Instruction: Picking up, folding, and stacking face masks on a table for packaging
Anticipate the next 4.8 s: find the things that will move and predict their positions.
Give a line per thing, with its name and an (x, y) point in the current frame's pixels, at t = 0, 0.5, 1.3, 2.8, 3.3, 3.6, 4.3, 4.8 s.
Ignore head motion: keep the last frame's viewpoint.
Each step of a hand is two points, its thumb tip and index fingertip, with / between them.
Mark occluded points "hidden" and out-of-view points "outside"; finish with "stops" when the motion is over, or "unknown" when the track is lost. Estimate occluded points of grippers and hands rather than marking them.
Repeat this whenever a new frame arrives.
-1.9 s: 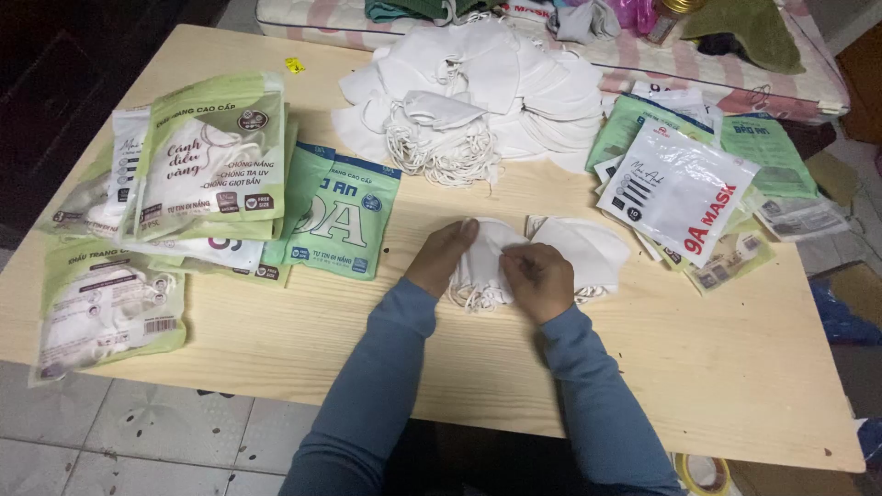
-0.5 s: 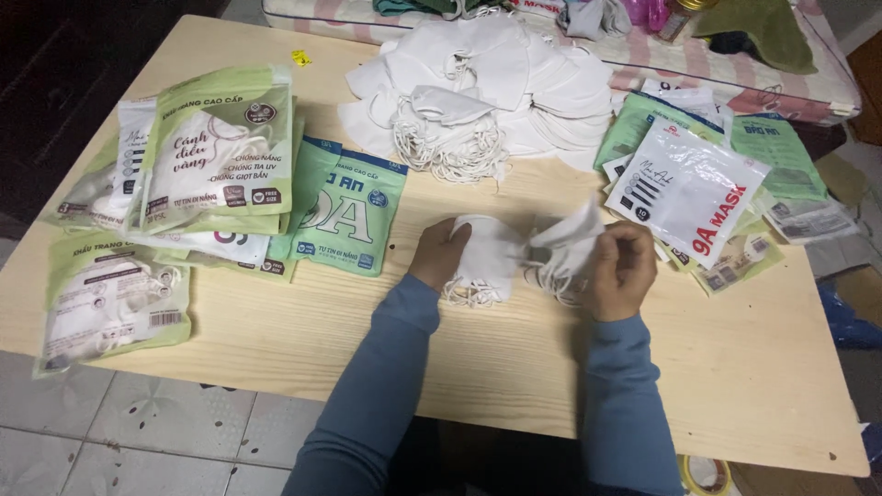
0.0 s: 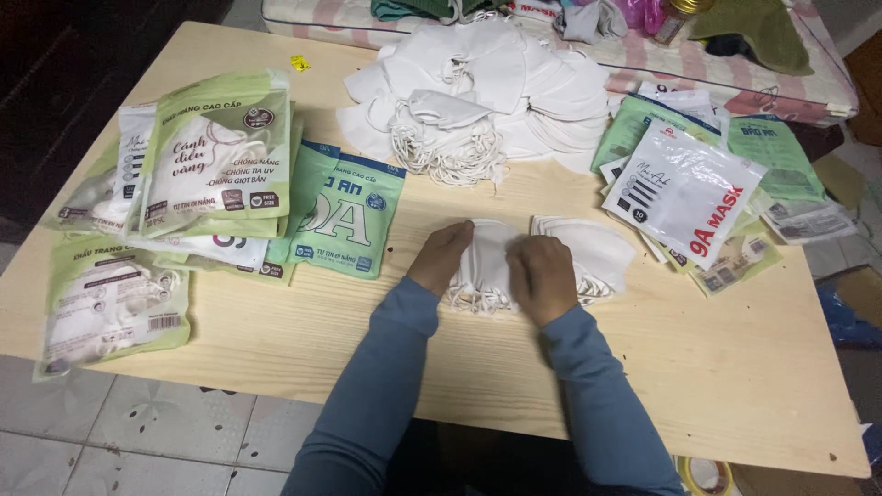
left hand: (474, 217)/(471, 220) (481, 233)/(477, 217) (476, 233)/(485, 226) (480, 233)/(480, 237) (472, 229)/(479, 236) (479, 215)/(484, 229) (467, 222)/(466, 219) (468, 222)/(476, 217)
right hand: (511, 261)/(510, 255) (566, 237)/(562, 231) (592, 237)/(599, 234) (586, 258)/(589, 253) (532, 252)/(536, 251) (507, 264)/(515, 263) (576, 260)/(583, 250) (597, 239)/(601, 238)

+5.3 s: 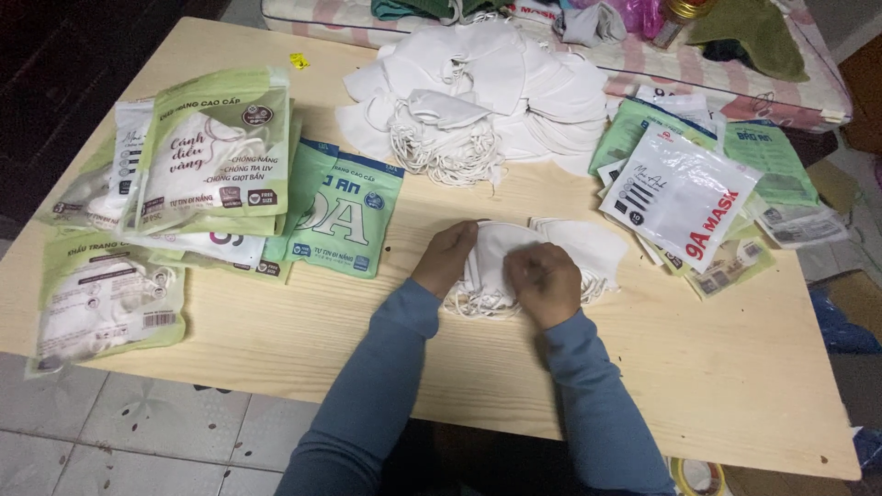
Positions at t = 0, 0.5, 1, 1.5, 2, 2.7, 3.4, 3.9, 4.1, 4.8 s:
stack of white face masks: (484, 269) (492, 253) (489, 262) (486, 262) (481, 267) (488, 261) (480, 265) (483, 267) (491, 257) (491, 268)
left hand: (470, 222)/(484, 219) (467, 218)/(471, 213) (470, 226)/(469, 218) (469, 222)/(464, 217) (476, 219)/(480, 219) (468, 225)/(467, 216) (469, 225)/(467, 222) (478, 234)/(480, 223) (466, 228)/(464, 214) (472, 246)/(484, 236)
right hand: (509, 260)/(514, 257) (559, 245)/(561, 238) (576, 259)/(579, 255) (552, 247)/(556, 246) (494, 264)/(499, 263) (578, 259)/(581, 251) (513, 262)/(514, 257) (502, 260)/(507, 255) (566, 244)/(570, 234) (599, 238)/(600, 238)

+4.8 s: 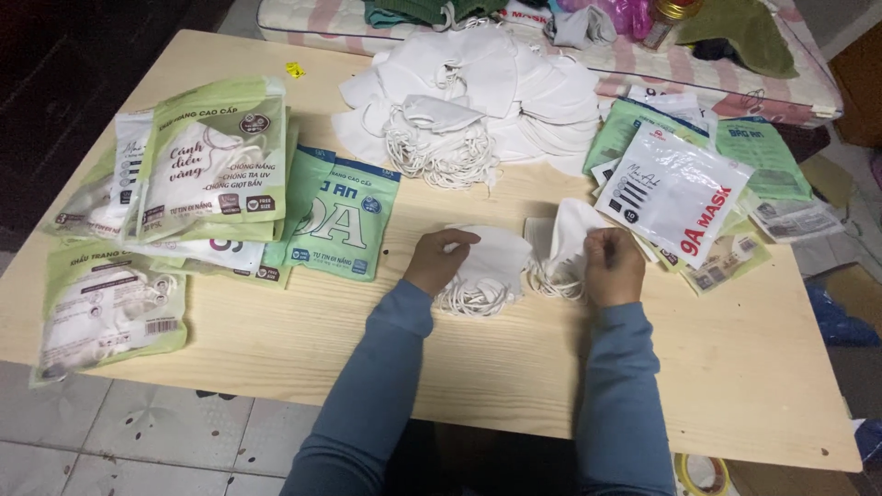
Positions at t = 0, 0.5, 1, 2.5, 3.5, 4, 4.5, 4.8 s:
left hand: (467, 247)/(479, 238) (495, 239)/(489, 243) (468, 237)/(462, 234) (463, 227)/(464, 221) (463, 228)/(467, 223) (470, 232)/(474, 224) (451, 224)/(452, 217) (442, 220)/(444, 212)
right hand: (592, 237)/(594, 237) (504, 261)/(506, 256) (566, 262)/(577, 246) (555, 246)/(557, 236) (515, 255)/(518, 249) (503, 256)/(501, 248) (559, 258)/(561, 253) (578, 245)/(577, 241)

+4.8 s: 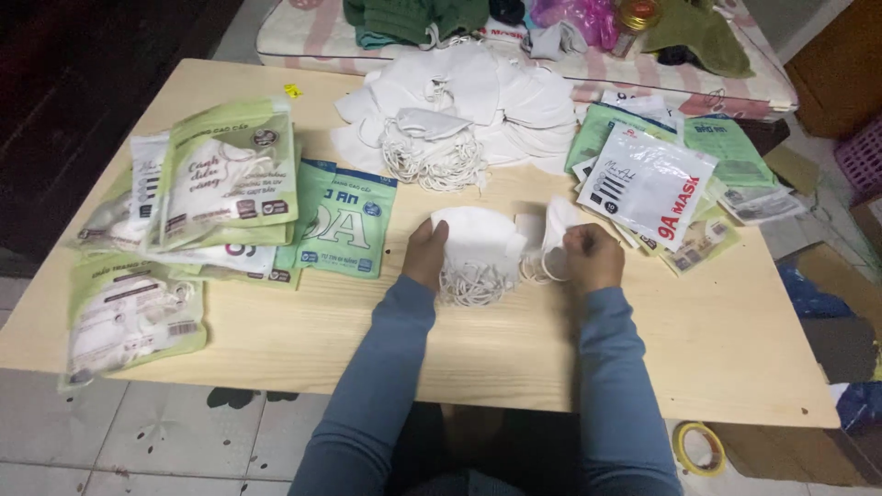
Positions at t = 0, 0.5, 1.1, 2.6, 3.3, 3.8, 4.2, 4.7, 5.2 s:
stack of white face masks: (478, 254) (469, 256) (474, 259) (505, 268) (489, 263) (464, 252) (460, 270) (412, 249) (458, 281)
stack of white face masks: (546, 248) (546, 248) (546, 248) (582, 259) (503, 261) (522, 241) (473, 276) (493, 279) (555, 259)
left hand: (444, 221)/(445, 214) (456, 225)/(459, 214) (440, 229)/(445, 215) (500, 235)/(483, 222) (477, 226)/(477, 218) (445, 221)/(440, 212) (450, 241)/(442, 223) (384, 227)/(391, 214) (435, 254)/(435, 240)
right hand: (571, 238)/(570, 234) (476, 255)/(476, 249) (592, 262)/(592, 253) (605, 237)/(607, 227) (522, 235)/(528, 229) (542, 216)/(548, 213) (483, 245)/(489, 238) (478, 271)/(499, 238) (574, 253)/(585, 223)

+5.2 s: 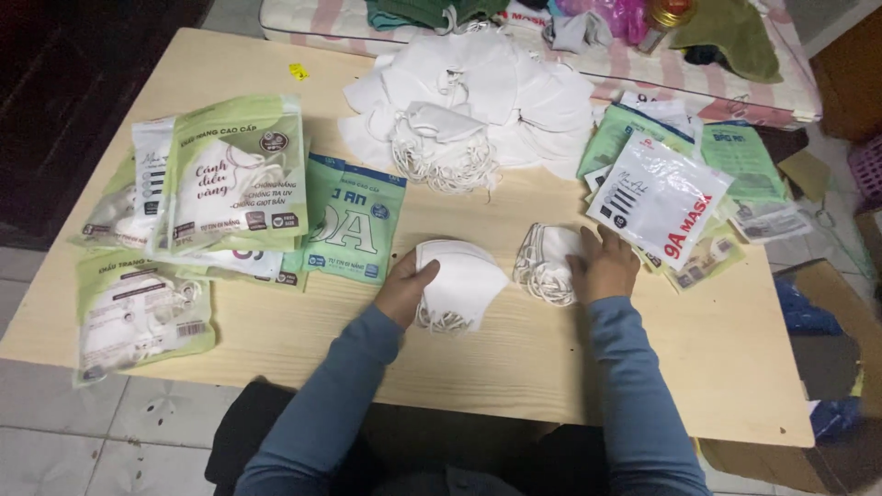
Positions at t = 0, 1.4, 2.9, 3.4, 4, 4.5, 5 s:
white folded face mask: hidden (568, 255) (568, 255) (567, 255) (567, 256) (495, 294) (475, 288)
left hand: (438, 258)/(439, 242) (448, 260)/(452, 254) (441, 254)/(453, 258) (442, 254)/(452, 262) (442, 256)/(452, 259) (448, 259)/(460, 263) (451, 260)/(456, 274)
right hand: (571, 258)/(585, 230) (563, 263)/(600, 231) (564, 257)/(591, 229) (571, 261)/(591, 247) (576, 253)/(587, 236) (508, 278)/(515, 266) (533, 253)/(535, 241)

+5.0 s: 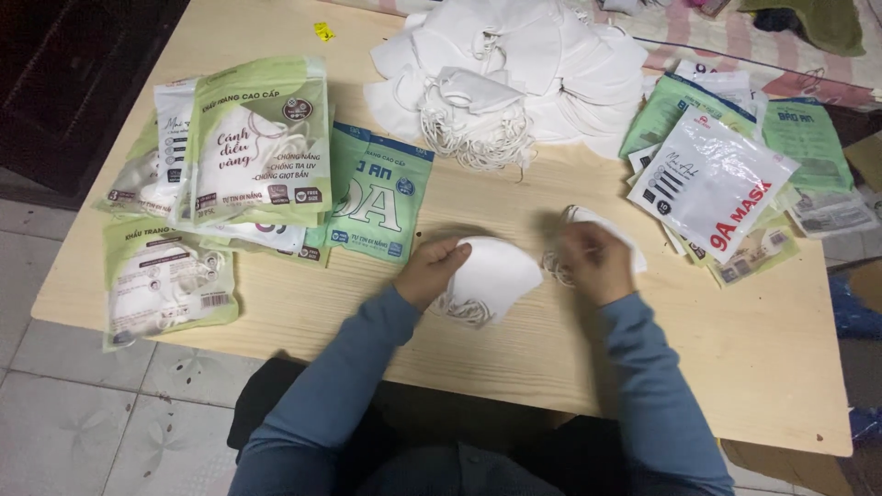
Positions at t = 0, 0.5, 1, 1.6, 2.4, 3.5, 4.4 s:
white folded face mask: (606, 238) (595, 242) (594, 243) (507, 282) (495, 285) (488, 273) hidden
white folded face mask: hidden hidden hidden (605, 245) (605, 245) (593, 245) (499, 288)
left hand: (472, 244)/(476, 259) (463, 238)/(472, 243) (462, 237)/(472, 244) (474, 244)/(484, 249) (477, 257)/(488, 251) (464, 242)/(476, 242) (479, 256)/(490, 243)
right hand: (560, 239)/(563, 226) (592, 247)/(619, 225) (616, 232)/(620, 227) (521, 264)/(530, 254) (512, 266)/(518, 254) (612, 232)/(618, 224) (509, 266)/(515, 257)

